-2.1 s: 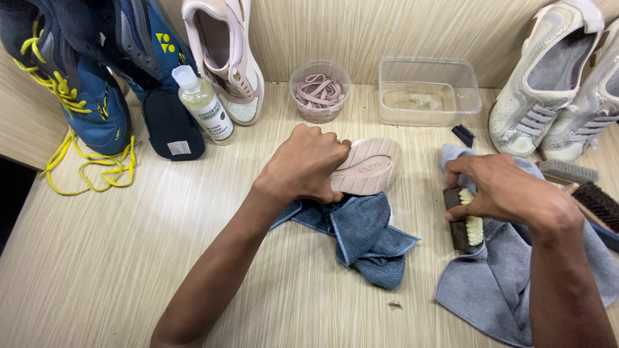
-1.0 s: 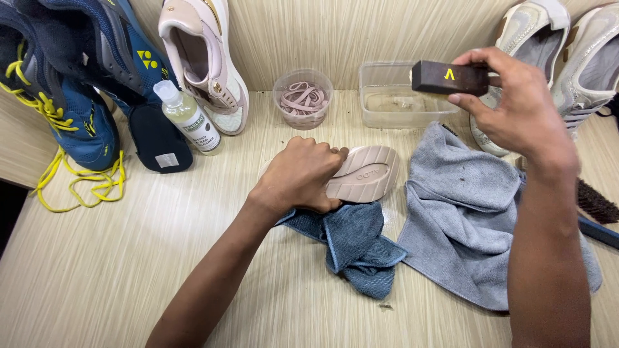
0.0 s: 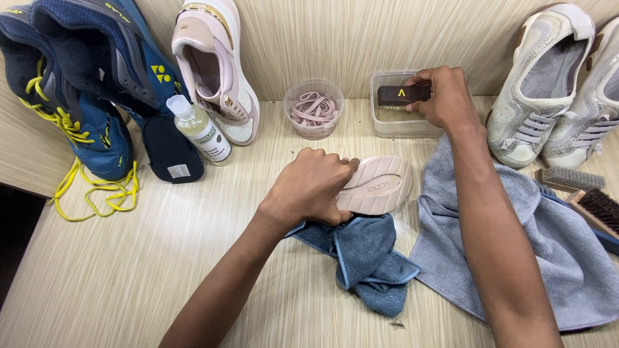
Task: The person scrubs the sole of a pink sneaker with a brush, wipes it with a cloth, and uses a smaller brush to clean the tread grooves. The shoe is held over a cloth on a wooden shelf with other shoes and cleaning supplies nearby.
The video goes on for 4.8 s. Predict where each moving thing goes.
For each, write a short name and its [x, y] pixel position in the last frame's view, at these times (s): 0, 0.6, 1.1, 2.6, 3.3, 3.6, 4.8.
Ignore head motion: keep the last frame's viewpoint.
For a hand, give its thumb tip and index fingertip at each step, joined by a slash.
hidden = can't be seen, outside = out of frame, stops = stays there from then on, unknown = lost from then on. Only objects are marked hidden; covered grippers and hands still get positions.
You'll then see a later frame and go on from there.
pink sneaker: [356, 188] [353, 185] [348, 192] [337, 203] stops
dark wooden brush with yellow bristles: [403, 96] [391, 98] [370, 166] [383, 171] [372, 183] [375, 180] [382, 170]
left hand: [344, 217]/[349, 166] [350, 216]/[329, 182] [347, 213]/[334, 182] [331, 241]/[342, 162] [329, 242]/[358, 163] stops
right hand: [413, 111]/[410, 86] [395, 117]/[405, 93] [347, 176]/[373, 156] [349, 187]/[362, 164] [339, 204]/[349, 183] [341, 202]/[352, 179] [355, 172]/[382, 152]

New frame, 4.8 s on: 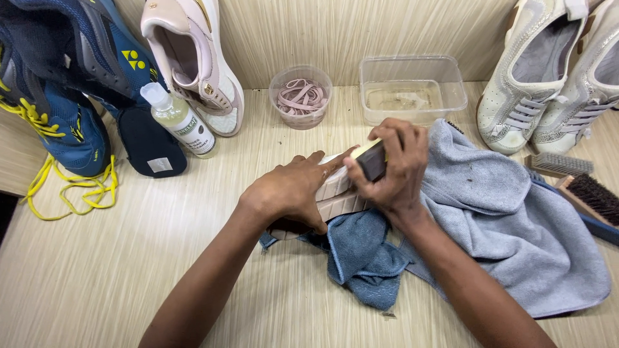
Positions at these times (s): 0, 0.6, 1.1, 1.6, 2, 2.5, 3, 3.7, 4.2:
dark wooden brush with yellow bristles: [372, 159] [389, 151] [354, 179] [385, 142] [365, 156] [358, 158] [362, 153] [367, 145] [377, 143]
left hand: [321, 235]/[348, 152] [322, 236]/[350, 149] [320, 234]/[348, 150] [322, 233]/[343, 151] [325, 232]/[337, 156] [327, 235]/[338, 158] [326, 236]/[336, 162] [326, 234]/[336, 159] [327, 236]/[343, 148]
right hand: [344, 161]/[372, 140] [361, 160]/[390, 134] [325, 206]/[343, 162] [351, 146]/[380, 127] [329, 177]/[358, 141] [328, 184]/[350, 142] [331, 177]/[355, 140] [336, 162]/[362, 129] [348, 156]/[374, 129]

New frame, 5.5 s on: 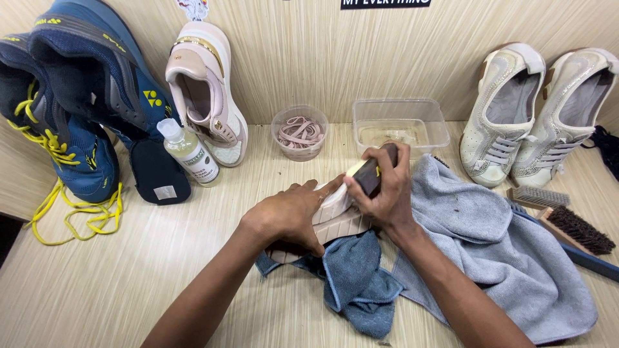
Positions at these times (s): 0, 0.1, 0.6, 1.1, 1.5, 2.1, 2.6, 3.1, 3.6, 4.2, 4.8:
dark wooden brush with yellow bristles: [371, 171] [371, 171] [349, 188] [365, 177] [379, 166] [362, 182] [361, 182] [347, 188] [362, 180] [361, 181] [358, 184]
left hand: [320, 260]/[339, 176] [321, 258]/[338, 179] [321, 259]/[330, 191] [320, 260]/[336, 177] [320, 258]/[339, 175] [319, 260]/[339, 176] [320, 262]/[339, 178] [319, 260]/[330, 195] [321, 260]/[332, 178] stops
right hand: [346, 181]/[365, 158] [346, 177]/[365, 156] [322, 208]/[342, 174] [340, 189]/[360, 162] [353, 171]/[374, 153] [337, 204]/[353, 169] [335, 201]/[352, 167] [322, 205]/[342, 176] [333, 192]/[355, 165] [334, 198]/[354, 167] [330, 197]/[352, 168]

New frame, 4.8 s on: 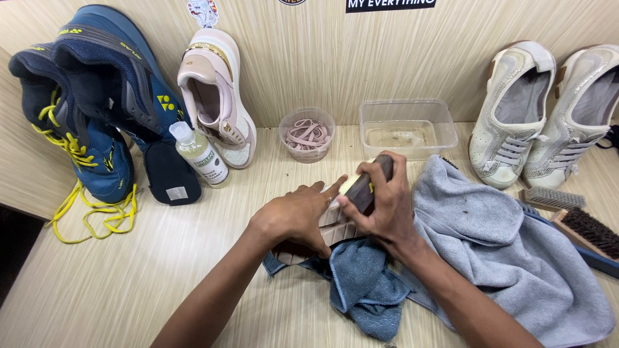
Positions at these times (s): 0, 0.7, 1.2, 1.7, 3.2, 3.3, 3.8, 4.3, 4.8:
dark wooden brush with yellow bristles: [365, 186] [374, 177] [363, 188] [370, 183] [370, 180] [366, 184] [367, 179] [385, 167] [357, 191]
right hand: [337, 199]/[359, 170] [348, 186]/[369, 164] [338, 209]/[356, 175] [345, 199]/[363, 169] [340, 192]/[364, 165] [337, 197]/[360, 170] [342, 191]/[362, 165] [361, 169]/[382, 155] [332, 204]/[354, 177]

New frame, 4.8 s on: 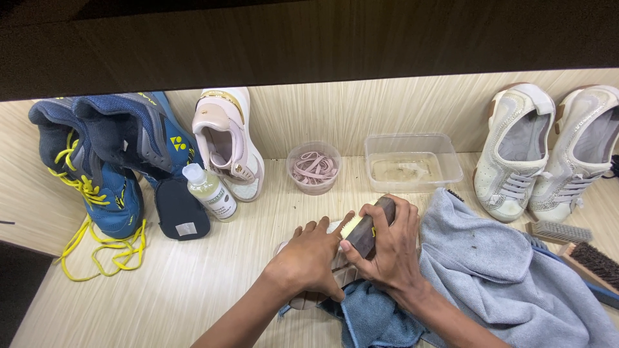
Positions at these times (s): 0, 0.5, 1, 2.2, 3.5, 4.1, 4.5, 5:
dark wooden brush with yellow bristles: [367, 227] [387, 217] [377, 227] [441, 199] [404, 211] [404, 209] [396, 220] [393, 221]
left hand: [344, 302]/[352, 211] [345, 305]/[351, 212] [344, 304]/[351, 211] [341, 298]/[348, 215] [340, 296]/[349, 212] [354, 289]/[353, 214] stops
right hand: [342, 242]/[363, 212] [366, 225]/[382, 205] [355, 241]/[373, 213] [487, 195]/[435, 183] [380, 210]/[405, 194] [381, 211]/[405, 196] [369, 227]/[390, 204] [368, 234]/[388, 209]

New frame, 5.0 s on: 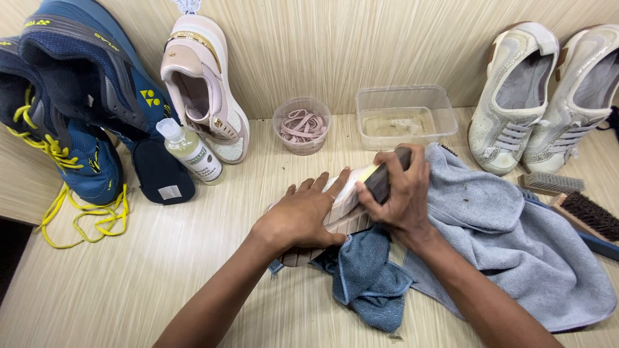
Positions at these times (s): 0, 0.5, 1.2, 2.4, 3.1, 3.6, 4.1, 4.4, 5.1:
dark wooden brush with yellow bristles: [383, 176] [367, 193] [375, 188] [398, 158] [389, 169] [382, 172] [370, 188] [367, 192] [388, 171]
right hand: [358, 189]/[378, 164] [341, 213]/[362, 180] [347, 202]/[366, 178] [371, 162]/[390, 149] [363, 175]/[381, 160] [358, 182]/[375, 163] [345, 205]/[364, 180] [341, 212]/[359, 183] [365, 180]/[382, 162]

